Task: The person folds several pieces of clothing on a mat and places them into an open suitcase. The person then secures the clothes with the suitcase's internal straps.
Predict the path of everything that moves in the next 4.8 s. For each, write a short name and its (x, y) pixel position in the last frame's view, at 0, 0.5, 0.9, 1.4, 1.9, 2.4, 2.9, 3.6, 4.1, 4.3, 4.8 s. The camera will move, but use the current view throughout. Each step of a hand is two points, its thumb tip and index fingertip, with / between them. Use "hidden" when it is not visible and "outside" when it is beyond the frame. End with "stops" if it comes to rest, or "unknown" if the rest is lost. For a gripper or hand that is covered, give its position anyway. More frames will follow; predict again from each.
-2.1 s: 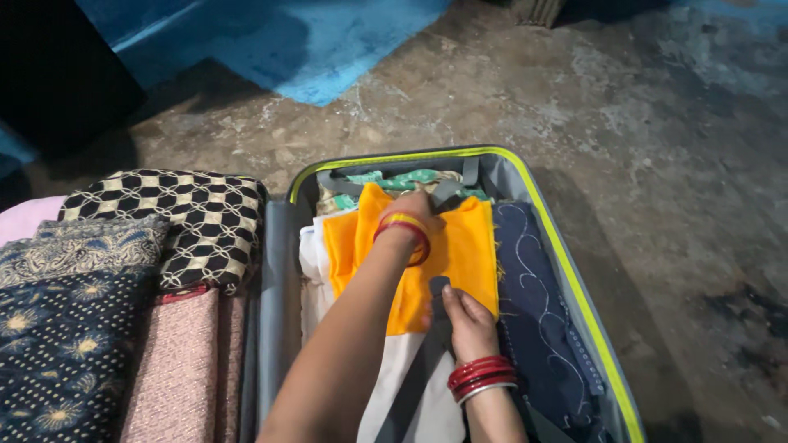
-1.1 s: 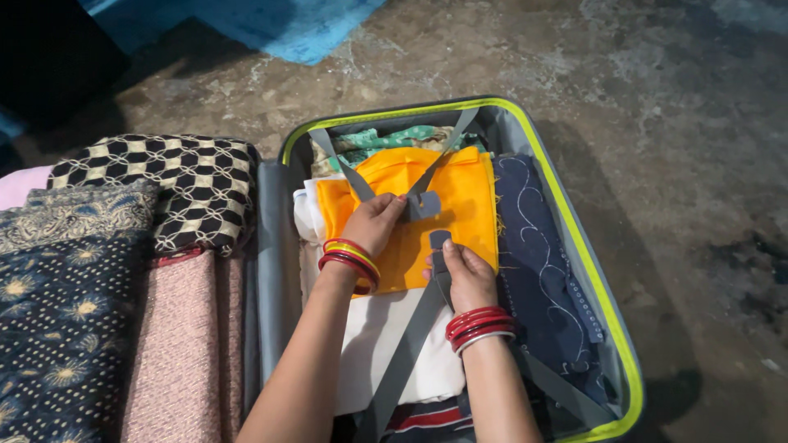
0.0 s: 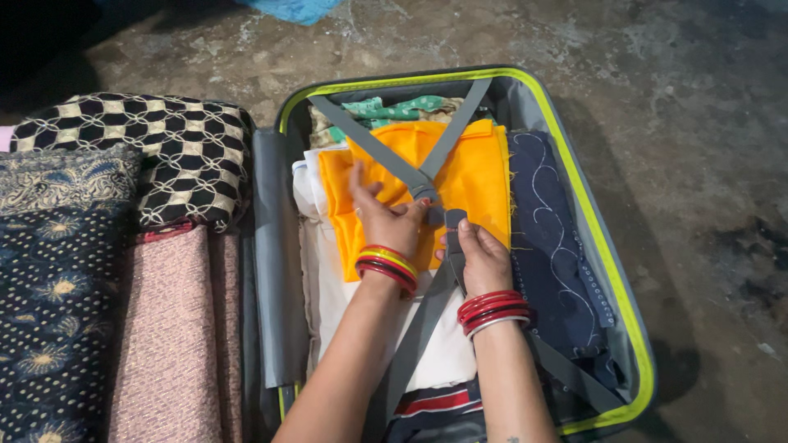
grey suitcase strap with buckle tongue: (420, 186) (428, 194) (431, 194) (441, 199) (446, 200) (436, 198) (431, 197) (438, 193) (443, 189) (447, 190) (436, 198)
grey suitcase strap with buckle socket: (454, 242) (459, 245) (470, 248) (470, 238) (470, 240) (460, 240) (455, 240) (452, 244) (450, 245) (447, 246) (442, 239)
left hand: (418, 207)/(360, 168) (429, 213)/(426, 186) (425, 210)/(431, 197) (441, 213)/(441, 218) (442, 216)/(441, 218) (434, 215)/(438, 217) (427, 214)/(431, 216) (431, 215)/(438, 209) (431, 198)/(446, 208) (433, 198)/(448, 207) (426, 208)/(437, 203)
right hand: (464, 223)/(451, 227) (466, 221)/(451, 227) (478, 225)/(473, 220) (484, 214)/(479, 208) (486, 211)/(481, 203) (478, 211)/(473, 204) (472, 212)/(467, 204) (461, 210)/(456, 197) (463, 214)/(458, 203) (461, 215)/(458, 204) (419, 241)/(440, 206)

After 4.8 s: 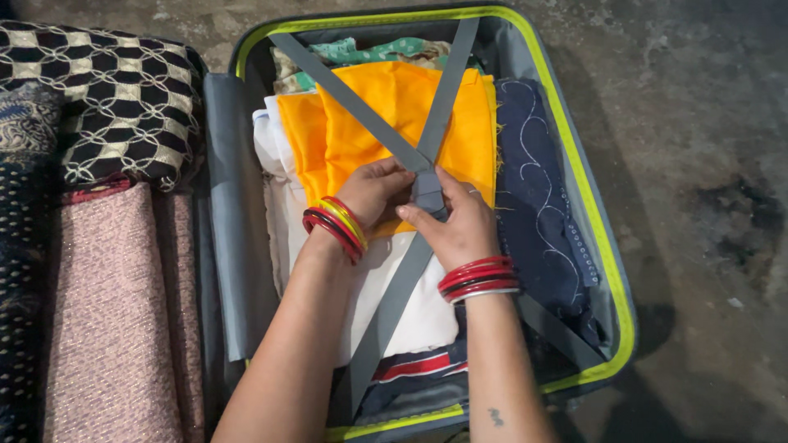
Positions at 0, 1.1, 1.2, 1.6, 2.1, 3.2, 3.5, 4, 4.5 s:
grey suitcase strap with buckle tongue: (421, 162) (422, 162) (423, 161) (422, 178) stops
grey suitcase strap with buckle socket: (431, 209) (431, 208) (431, 213) outside stops
left hand: (410, 175)/(422, 169) (422, 174)/(428, 160) (416, 176)/(421, 164) (388, 140)/(355, 99) (422, 178)/(402, 136) (354, 192)/(317, 158) (430, 226)/(398, 185) (433, 226)/(412, 178) (433, 237)/(407, 186)
right hand: (404, 212)/(426, 172) (425, 217)/(425, 199) (431, 212)/(423, 203) (451, 188)/(457, 150) (417, 208)/(429, 170) (420, 207)/(432, 176) (426, 200)/(430, 172) (416, 210)/(433, 178) (412, 213)/(428, 175)

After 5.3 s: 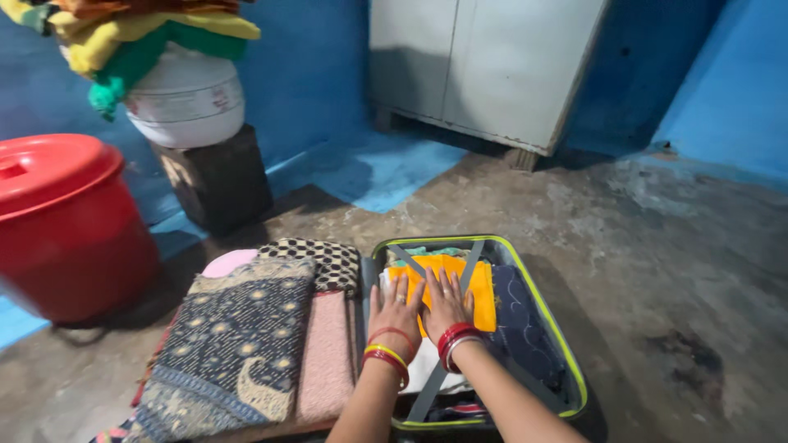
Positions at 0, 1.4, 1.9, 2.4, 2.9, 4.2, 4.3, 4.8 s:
folded navy paisley patterned cloth: (236, 345) (244, 335) (258, 331) stops
left hand: (416, 312)/(420, 280) (280, 427)/(257, 358) (298, 405)/(287, 351) (287, 393)/(288, 346) (254, 337)/(241, 300) (280, 424)/(267, 416) outside/(261, 435) outside/(275, 441)
right hand: (420, 306)/(430, 267) (275, 323)/(292, 296) (325, 319)/(330, 285) (293, 369)/(293, 335) (284, 313)/(278, 273) (296, 366)/(292, 327) (287, 390)/(283, 347) (290, 424)/(276, 373)

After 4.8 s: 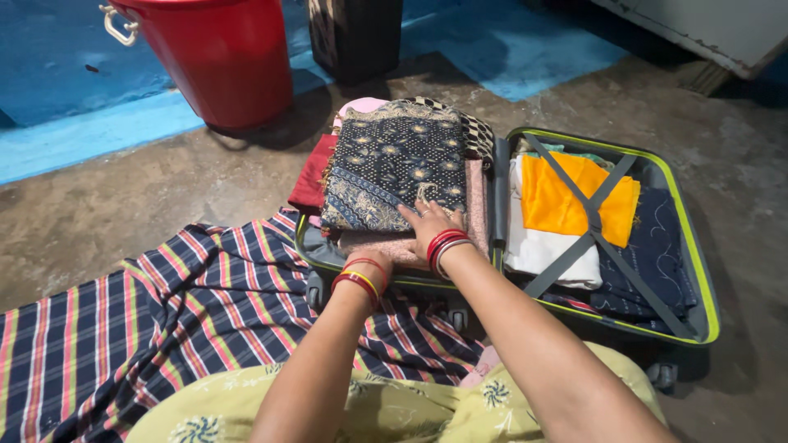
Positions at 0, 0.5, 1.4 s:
folded navy paisley patterned cloth: (396, 170) (390, 190) (391, 185)
left hand: (383, 269)/(383, 263) (394, 299)/(393, 291) (421, 245)/(429, 197)
right hand: (408, 248)/(401, 205) (402, 245)/(407, 222) (431, 174)/(438, 153)

